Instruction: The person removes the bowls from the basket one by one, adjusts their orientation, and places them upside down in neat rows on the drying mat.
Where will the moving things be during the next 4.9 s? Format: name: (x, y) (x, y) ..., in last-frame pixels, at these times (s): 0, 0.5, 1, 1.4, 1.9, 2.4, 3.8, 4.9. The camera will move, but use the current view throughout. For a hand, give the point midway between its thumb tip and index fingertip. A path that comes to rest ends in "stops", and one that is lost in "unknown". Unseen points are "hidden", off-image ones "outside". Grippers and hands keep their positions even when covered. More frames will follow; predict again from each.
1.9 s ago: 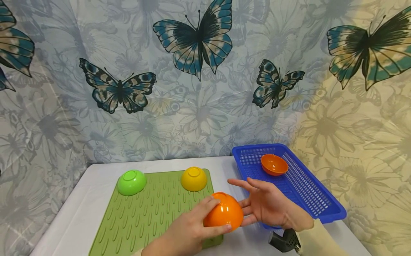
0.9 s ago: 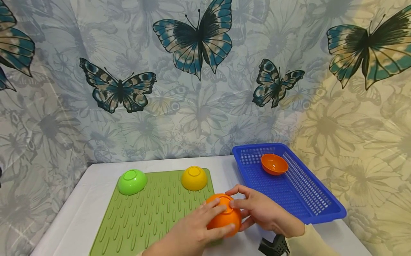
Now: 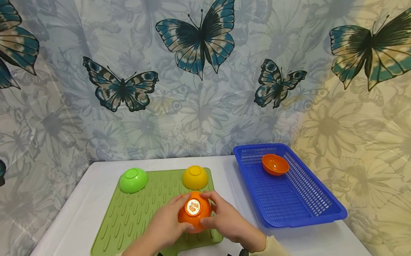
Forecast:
orange plastic bowl: (195, 212) (166, 220) (136, 219) (125, 220) (125, 222) (126, 223) stops
left hand: (197, 210) (169, 217) (139, 218) (128, 220) (127, 221) (129, 221) stops
right hand: (204, 208) (176, 217) (146, 216) (134, 218) stops

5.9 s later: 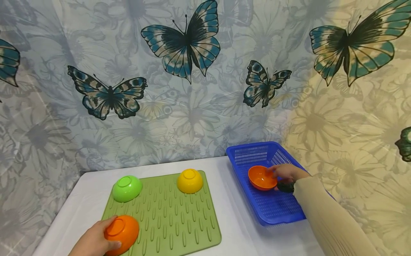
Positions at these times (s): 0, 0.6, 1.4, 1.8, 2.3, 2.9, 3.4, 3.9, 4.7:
orange plastic bowl: (263, 178) (264, 178) (269, 174) (260, 178) (224, 204) (208, 220) (200, 212) (203, 209) (208, 227)
left hand: (124, 232) (125, 232) (125, 233) (138, 213) (188, 201) (199, 208) (196, 205) (207, 220) (216, 251)
right hand: (276, 177) (278, 178) (282, 172) (273, 174) (240, 197) (224, 209) (232, 187) (234, 185) (216, 210)

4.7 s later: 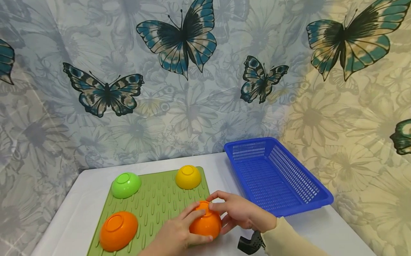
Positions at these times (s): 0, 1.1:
orange plastic bowl: (204, 221) (193, 210)
left hand: (213, 245) (197, 209)
right hand: (213, 205) (203, 205)

